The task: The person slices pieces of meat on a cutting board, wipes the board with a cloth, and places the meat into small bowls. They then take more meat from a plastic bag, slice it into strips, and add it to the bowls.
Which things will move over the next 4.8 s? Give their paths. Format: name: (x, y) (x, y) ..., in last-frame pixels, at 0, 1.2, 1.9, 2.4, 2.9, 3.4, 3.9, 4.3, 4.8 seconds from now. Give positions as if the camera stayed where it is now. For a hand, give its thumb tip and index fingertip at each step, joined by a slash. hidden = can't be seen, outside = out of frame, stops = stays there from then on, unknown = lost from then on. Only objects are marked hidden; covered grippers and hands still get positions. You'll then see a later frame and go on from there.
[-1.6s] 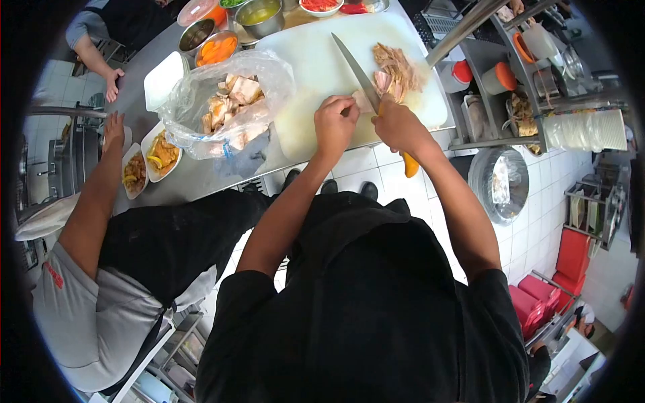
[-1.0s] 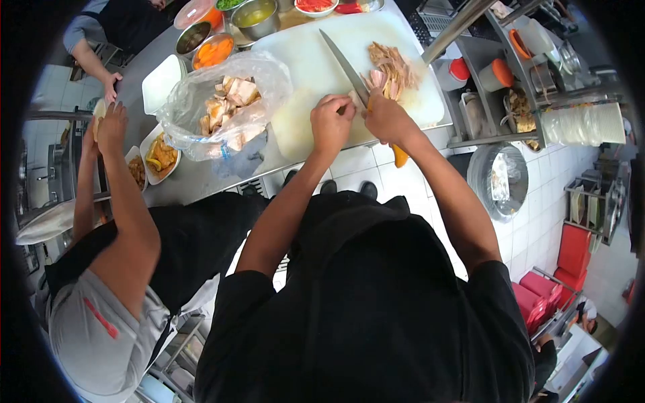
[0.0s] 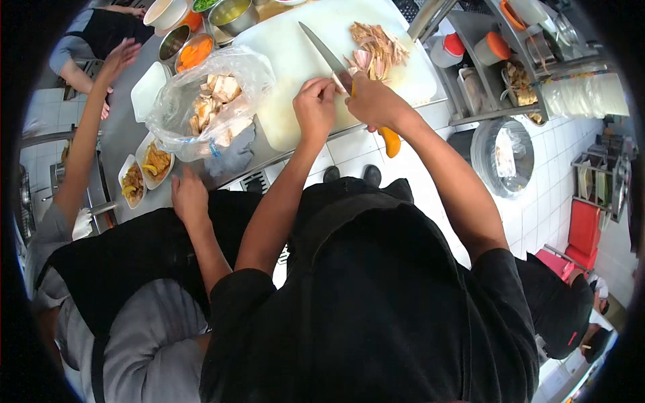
large knife with yellow handle: (346, 81) (359, 71) (345, 84) (346, 73) (350, 76) (352, 79) (342, 79) stops
small pale piece of meat: (338, 86) (307, 63) (283, 84) hidden hidden hidden hidden hidden hidden
left hand: (332, 84)/(331, 81) (307, 69)/(304, 57) (277, 97)/(278, 80) (199, 113)/(194, 101) (233, 86)/(231, 79) (203, 93)/(198, 82) (184, 99)/(181, 90) (226, 127)/(222, 114) (249, 166)/(249, 152)
right hand: (349, 99)/(358, 94) (369, 97)/(374, 88) (357, 111)/(362, 101) (354, 98)/(358, 82) (358, 101)/(362, 89) (360, 106)/(365, 96) (350, 104)/(354, 93) (349, 106)/(356, 99) (346, 108)/(351, 98)

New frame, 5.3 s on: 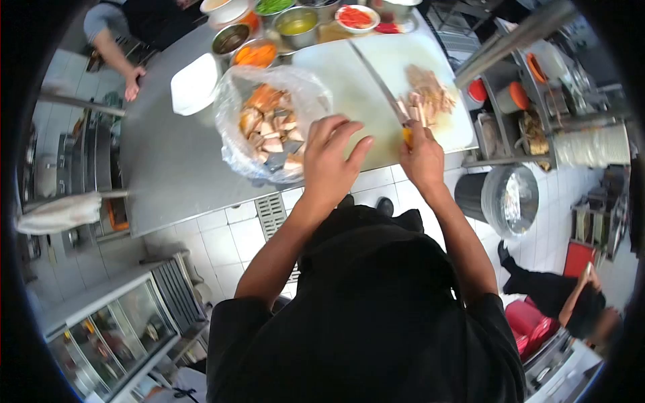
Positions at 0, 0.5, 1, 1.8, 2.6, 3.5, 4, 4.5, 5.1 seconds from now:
large knife with yellow handle: (396, 109) (388, 98) (391, 106) (385, 111) (389, 113) (390, 113) (415, 122) (394, 116) (386, 116)
pink and white meat chunk: hidden hidden hidden hidden hidden (310, 133) (387, 124) (380, 123) (378, 123)
left hand: (367, 140)/(360, 127) (425, 104)/(419, 102) (247, 151)/(217, 165) (222, 139)/(214, 130) (253, 131)/(247, 117) (290, 126)/(296, 125) (375, 125)/(372, 122) stops
right hand: (407, 143)/(411, 125) (415, 150)/(420, 136) (401, 138)/(403, 119) (396, 137)/(398, 122) (396, 137)/(397, 122) (398, 135)/(401, 118) (422, 146)/(424, 120) (397, 136)/(397, 101) (392, 143)/(392, 110)

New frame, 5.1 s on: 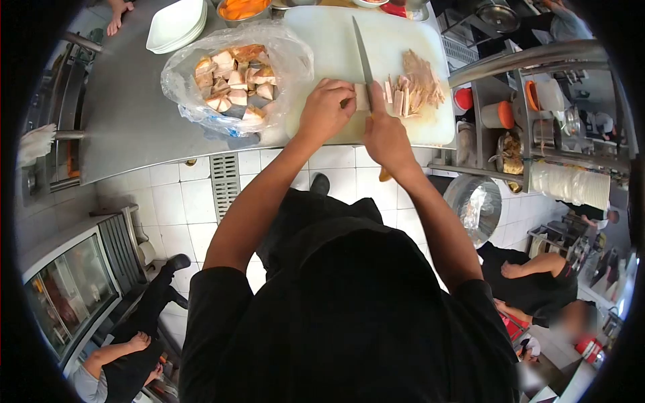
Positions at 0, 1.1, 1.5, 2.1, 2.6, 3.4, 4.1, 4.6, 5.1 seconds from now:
large knife with yellow handle: (370, 91) (363, 88) (363, 88) (363, 82) (414, 74) (370, 99) (380, 99) stops
pink and white meat chunk: (360, 97) (356, 94) (356, 94) (356, 91) (352, 87) (259, 67) hidden hidden hidden
pale pink meat chunk: hidden hidden hidden hidden hidden hidden (212, 57) (346, 97) (349, 101)
left hand: (353, 101)/(354, 96) (351, 100)/(352, 96) (351, 100)/(353, 94) (351, 98)/(352, 96) (347, 99)/(348, 92) (247, 77)/(244, 68) (205, 62)/(202, 53) (335, 92)/(340, 85) (338, 110)/(342, 93)
right hand: (370, 121)/(379, 86) (365, 107)/(374, 72) (365, 109)/(373, 74) (362, 102)/(372, 68) (408, 100)/(422, 66) (371, 124)/(381, 88) (382, 124)/(391, 90) stops

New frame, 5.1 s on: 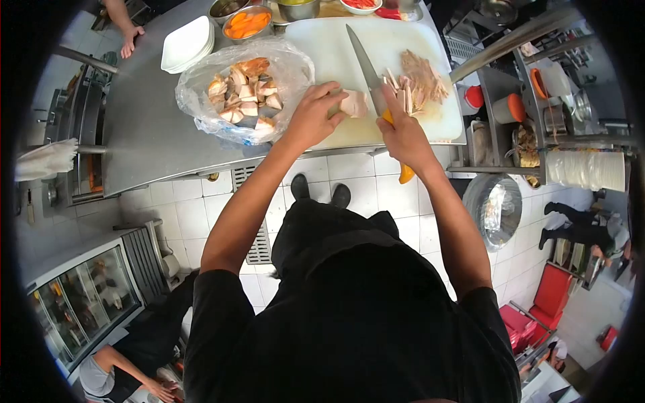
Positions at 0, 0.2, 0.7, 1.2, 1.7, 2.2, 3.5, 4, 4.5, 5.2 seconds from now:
large knife with yellow handle: (379, 100) (374, 102) (371, 100) (362, 95) (360, 89) (361, 89) (349, 94) (387, 80) (367, 96) (367, 96)
left hand: (342, 113)/(344, 97) (346, 115)/(345, 100) (349, 107)/(344, 94) (344, 101)/(344, 94) (343, 101)/(344, 95) (342, 99)/(344, 93) (341, 98)/(341, 97) (348, 101)/(347, 97) (284, 109)/(290, 98) (232, 81)/(238, 70)
right hand: (382, 120)/(388, 86) (375, 124)/(381, 91) (374, 126)/(378, 89) (366, 118)/(372, 83) (362, 113)/(370, 79) (365, 109)/(370, 74) (353, 117)/(358, 80) (389, 99)/(391, 60) (372, 122)/(376, 83) (371, 126)/(374, 87)

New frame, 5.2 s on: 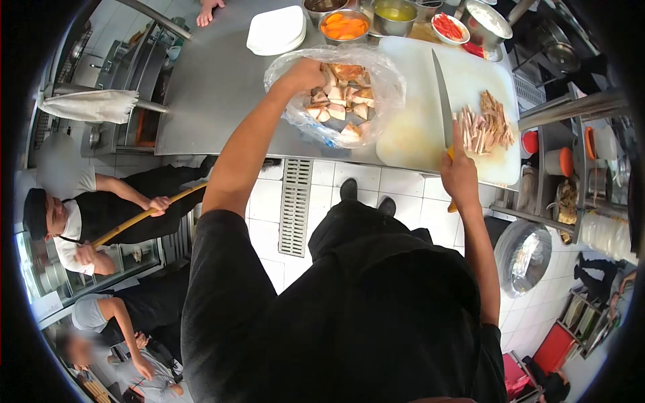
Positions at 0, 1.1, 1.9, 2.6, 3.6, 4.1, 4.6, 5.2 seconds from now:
large knife with yellow handle: (448, 129) (449, 129) (455, 138) (451, 136) (483, 123) (485, 135) (453, 145) (439, 134)
meat chunk with browned skin: (328, 77) (419, 146) (419, 123) (433, 128) (474, 127) (440, 135) (434, 129) (432, 126)
left hand: (322, 79)/(328, 69) (405, 140)/(408, 137) (420, 137)/(413, 119) (432, 136)/(431, 125) (470, 131)/(473, 126) (436, 126)/(438, 121) (430, 127)/(428, 122) (430, 130)/(428, 125)
right hand: (446, 158)/(457, 122) (446, 156)/(458, 121) (452, 159)/(463, 125) (452, 160)/(457, 123) (479, 150)/(485, 124) (482, 154)/(492, 128) (452, 163)/(459, 131) (438, 161)/(448, 132)

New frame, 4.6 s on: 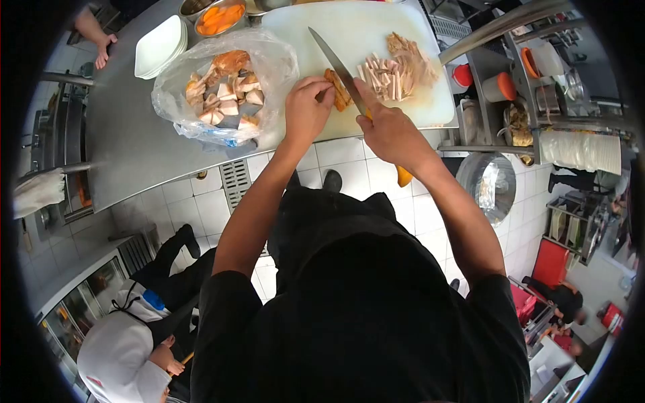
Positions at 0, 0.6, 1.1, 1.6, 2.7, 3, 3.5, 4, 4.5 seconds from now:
large knife with yellow handle: (359, 100) (342, 93) (359, 86) (364, 96) (379, 83) (381, 108) (381, 118) (387, 132) (390, 135)
left hand: (332, 88)/(328, 84) (333, 92)/(329, 88) (336, 90)/(333, 86) (340, 88)/(336, 85) (333, 89)/(330, 86) (327, 93)/(321, 84) (320, 101)/(318, 91) (325, 90)/(323, 73) (318, 97)/(313, 88)
right hand: (363, 120)/(363, 82) (349, 123)/(352, 87) (367, 102)/(369, 91) (371, 111)/(377, 105) (383, 92)/(387, 86) (387, 122)/(391, 122) (386, 137)/(392, 135) (393, 144)/(399, 143) (397, 154)/(401, 149)

